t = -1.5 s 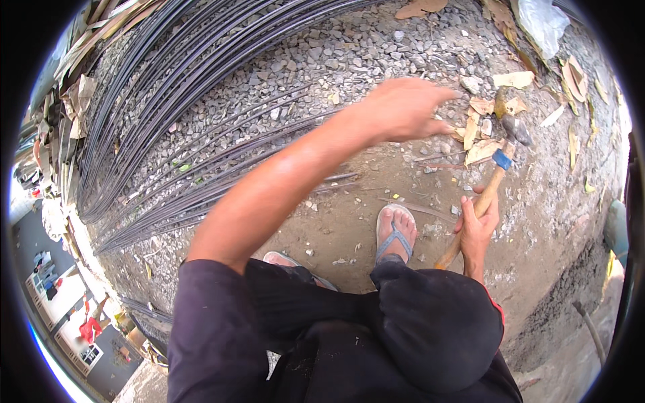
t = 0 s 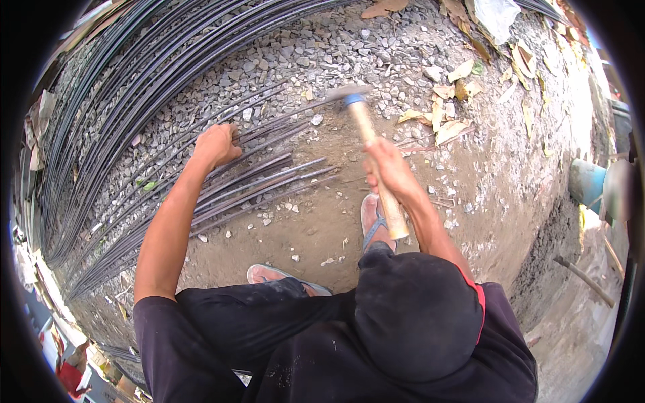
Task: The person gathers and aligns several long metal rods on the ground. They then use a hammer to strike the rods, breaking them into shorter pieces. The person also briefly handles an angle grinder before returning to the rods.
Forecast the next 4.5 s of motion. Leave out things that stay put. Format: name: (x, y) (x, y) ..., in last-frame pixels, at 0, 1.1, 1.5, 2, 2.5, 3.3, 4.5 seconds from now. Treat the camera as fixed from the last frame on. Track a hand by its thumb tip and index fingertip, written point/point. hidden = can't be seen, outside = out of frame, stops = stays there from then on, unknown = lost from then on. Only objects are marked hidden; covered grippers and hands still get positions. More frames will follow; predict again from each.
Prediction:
wooden-handled hammer with blue collar: (373, 153) (370, 159) (362, 156) (359, 159) (357, 163) (407, 150) (415, 204)
small bundle of long steel rods: (207, 186) (209, 183) (207, 181) (207, 182) (207, 183) (197, 197) (183, 200)
left hand: (236, 151)/(231, 139) (235, 156)/(228, 146) (234, 153)/(227, 144) (234, 153)/(228, 144) (235, 152)/(228, 142) (227, 149)/(216, 141) (257, 196)/(248, 187)
right hand: (373, 146)/(369, 154) (373, 150)/(368, 153) (368, 144)/(365, 151) (362, 151)/(360, 156) (358, 153)/(356, 159) (402, 140)/(399, 147) (412, 213)/(407, 210)

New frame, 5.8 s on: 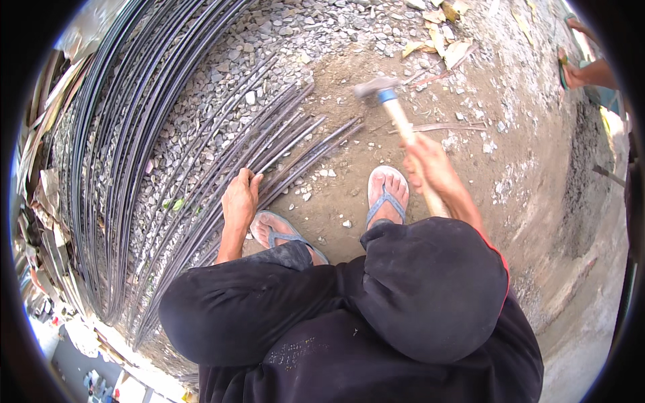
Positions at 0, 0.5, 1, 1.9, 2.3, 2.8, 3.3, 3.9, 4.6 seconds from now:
wooden-handled hammer with blue collar: (409, 139) (408, 136) (427, 146) (412, 143) (453, 134) (409, 144) (473, 126) (498, 132) (454, 142)
small bundle of long steel rods: (224, 191) (220, 198) (233, 195) (230, 195) (231, 192) (228, 194) (231, 191) (214, 210) (208, 233)
left hand: (260, 175)/(251, 180) (255, 183)/(247, 182) (280, 182)/(271, 181) (272, 187)/(269, 184) (271, 182)/(266, 177) (275, 175)/(271, 177) (273, 176)/(265, 177) (265, 178)/(255, 176) (260, 197)/(257, 193)
right hand: (413, 139)/(406, 146) (406, 139)/(401, 143) (430, 155)/(423, 158) (414, 144)/(407, 146) (450, 139)/(443, 141) (408, 158)/(404, 158) (467, 119)/(460, 117) (498, 126)/(487, 125) (455, 140)/(446, 140)

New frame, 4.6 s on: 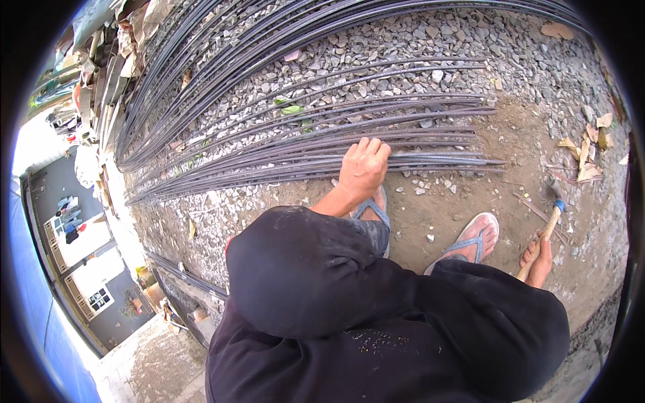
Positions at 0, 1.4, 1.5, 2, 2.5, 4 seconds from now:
wooden-handled hammer with blue collar: (543, 237) (573, 232) (551, 218) (558, 218) (558, 219) (572, 232)
small bundle of long steel rods: (307, 156) (347, 134) (347, 131) (346, 129) (345, 130) (334, 132)
left hand: (381, 161)/(383, 155) (375, 145)/(364, 141) (375, 145)/(363, 141) (374, 141)/(361, 139) (372, 141)/(356, 140) (363, 143)/(346, 144)
right hand: (546, 236)/(539, 230) (575, 218)/(570, 212) (553, 212)/(547, 207) (565, 212)/(558, 214) (561, 210)/(555, 209) (567, 217)/(560, 216)

